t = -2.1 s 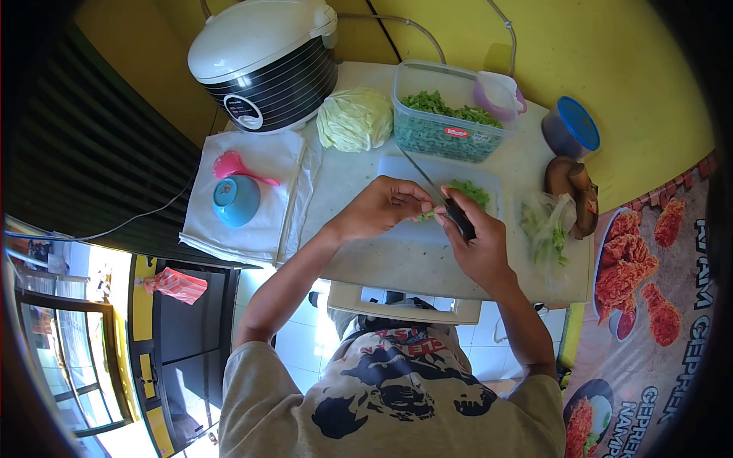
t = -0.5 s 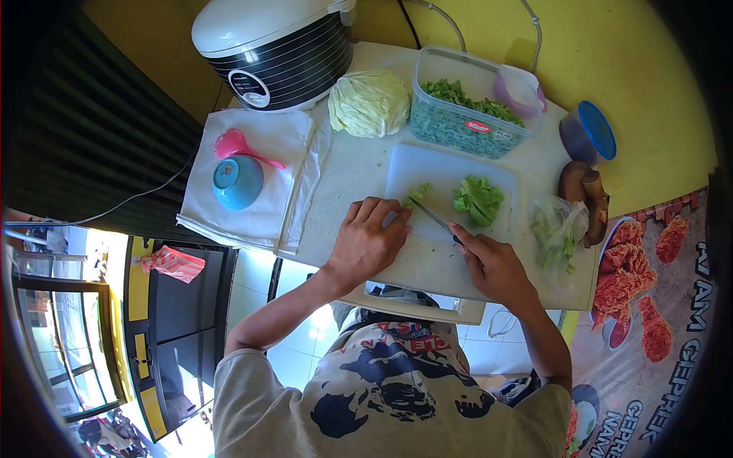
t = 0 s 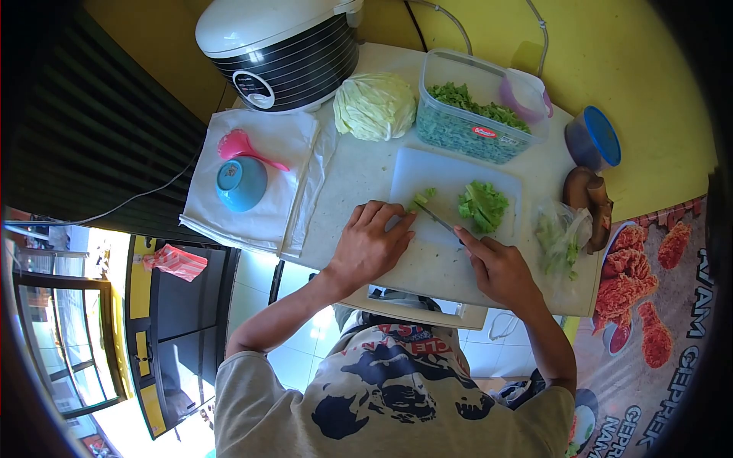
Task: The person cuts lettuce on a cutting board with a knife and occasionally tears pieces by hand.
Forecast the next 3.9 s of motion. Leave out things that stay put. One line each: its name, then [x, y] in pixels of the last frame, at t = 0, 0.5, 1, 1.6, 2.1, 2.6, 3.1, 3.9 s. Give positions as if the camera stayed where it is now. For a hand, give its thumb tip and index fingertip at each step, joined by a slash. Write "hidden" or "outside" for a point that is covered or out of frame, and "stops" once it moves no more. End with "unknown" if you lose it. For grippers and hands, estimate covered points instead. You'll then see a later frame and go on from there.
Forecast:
black-handled knife: [452, 230] [443, 220] [449, 240] [435, 226] [451, 230] [448, 237] [458, 234] [500, 227]
small lettuce piece: [421, 199] [422, 198] [421, 199] [421, 199] [415, 206] [409, 216] [421, 201] hidden
left hand: [406, 236]/[413, 216] [406, 237]/[414, 216] [400, 246]/[408, 220] [399, 245]/[408, 219] [403, 221]/[409, 194] [402, 222]/[408, 193] [420, 213]/[428, 186] [437, 206]/[447, 198]
right hand: [472, 257]/[458, 226] [463, 249]/[446, 218] [469, 268]/[456, 235] [455, 252]/[441, 219] [467, 259]/[459, 226] [463, 264]/[453, 233] [471, 256]/[464, 225] [503, 250]/[506, 220]

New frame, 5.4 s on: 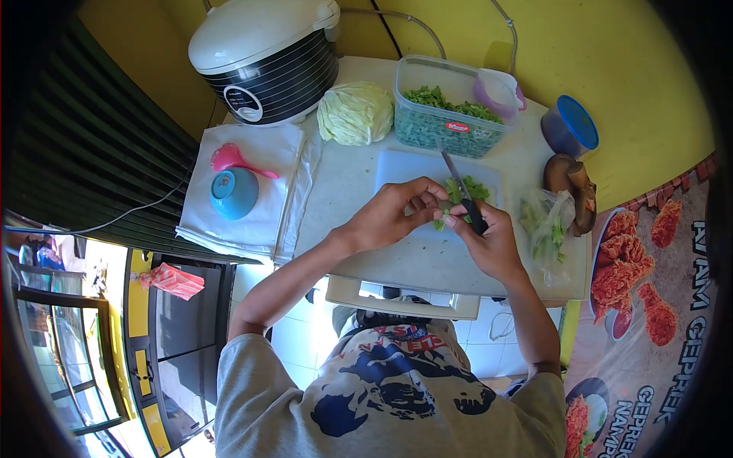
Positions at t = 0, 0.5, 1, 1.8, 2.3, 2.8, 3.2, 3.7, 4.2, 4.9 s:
black-handled knife: [465, 196] [465, 187] [415, 183] [436, 232] [424, 211] [426, 226] [425, 230] [422, 229] [426, 216] [415, 240]
small lettuce piece: [442, 213] [436, 203] [412, 198] [408, 198] [404, 197] [399, 199] [398, 201] [400, 201] [394, 206] [395, 210]
left hand: [439, 215]/[445, 203] [426, 215]/[425, 208] [402, 199]/[399, 187] [400, 199]/[394, 192] [400, 198]/[394, 193] [394, 198]/[392, 192] [387, 201]/[382, 199] [388, 201]/[382, 198] [387, 200]/[383, 198] [383, 210]/[380, 205]
right hand: [448, 222]/[450, 215] [445, 207]/[447, 203] [427, 200]/[429, 194] [446, 269]/[441, 228] [437, 252]/[427, 207] [436, 264]/[433, 221] [434, 268]/[431, 226] [430, 273]/[426, 226] [435, 256]/[432, 211] [427, 282]/[422, 238]

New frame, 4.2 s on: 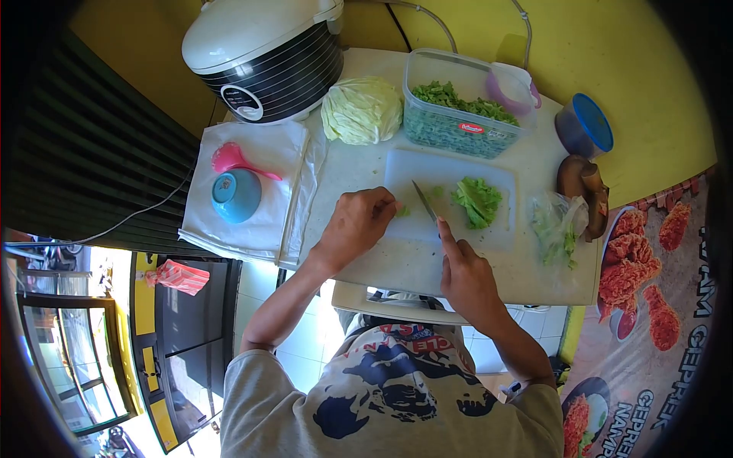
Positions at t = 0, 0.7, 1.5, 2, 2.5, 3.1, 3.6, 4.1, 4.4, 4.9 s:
black-handled knife: [436, 221] [425, 246] [449, 223] [443, 234] [452, 243] [480, 251] [489, 249] [520, 230] [539, 216] [491, 192]
small lettuce piece: [403, 211] [404, 214] [407, 207] [419, 204] hidden hidden hidden hidden hidden hidden
large lettuce leaf: [478, 202] [478, 202] [478, 202] [478, 202] [478, 202] [478, 202] [478, 202] [478, 203] [477, 205] [461, 224]
left hand: [395, 205]/[391, 202] [391, 215]/[389, 209] [392, 211]/[391, 202] [413, 216]/[413, 189] [419, 214]/[427, 202] [410, 189]/[414, 183] [435, 89]/[447, 78] [452, 194]/[465, 189] [465, 184]/[471, 178] [463, 209]/[460, 202]
right hand: [444, 263]/[442, 217] [435, 289]/[431, 245] [459, 263]/[458, 220] [454, 266]/[450, 229] [461, 265]/[453, 232] [488, 274]/[483, 239] [497, 276]/[493, 241] [522, 248]/[516, 240] [535, 236]/[533, 225] [472, 219]/[475, 202]

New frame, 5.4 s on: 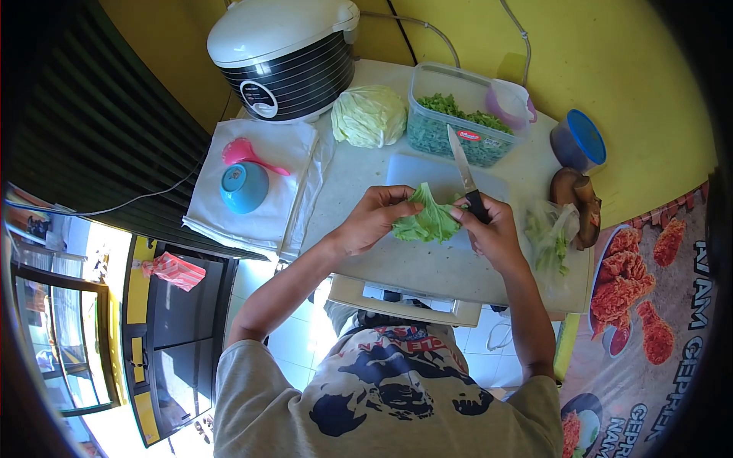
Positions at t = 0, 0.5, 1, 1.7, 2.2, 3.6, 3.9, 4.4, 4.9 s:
black-handled knife: [471, 189] [462, 183] [464, 193] [435, 184] [444, 178] [441, 219] [439, 218] [437, 218] [427, 202]
large lettuce leaf: [426, 218] [424, 200] [426, 209] [410, 195] [416, 196] [416, 193] stops
left hand: [419, 207]/[427, 207] [420, 206]/[419, 190] [409, 220]/[424, 202] [400, 198]/[396, 167] [409, 214]/[418, 197] stops
right hand: [452, 210]/[452, 211] [451, 201]/[452, 194] [447, 217]/[446, 194] [431, 192]/[433, 183] [437, 199]/[438, 185] [451, 261]/[447, 217] [448, 260]/[444, 216] [449, 262]/[443, 216] [438, 252]/[433, 203]

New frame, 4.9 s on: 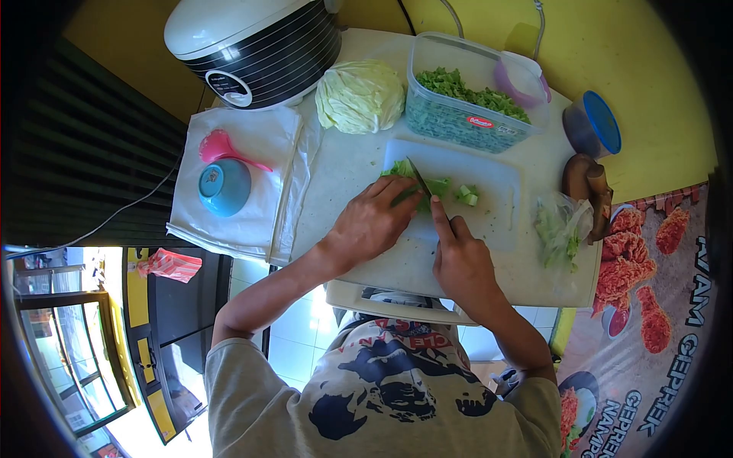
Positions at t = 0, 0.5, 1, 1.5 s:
black-handled knife: [431, 197] [455, 245] [471, 214] [491, 214]
large lettuce leaf: [413, 184] [421, 190] [406, 192] [460, 184]
left hand: [406, 215]/[420, 195] [407, 213]/[420, 194] [396, 173]/[408, 155] [445, 186]/[454, 173]
right hand: [442, 252]/[437, 199] [465, 292]/[464, 247] [474, 255]/[476, 213] [497, 253]/[499, 213]

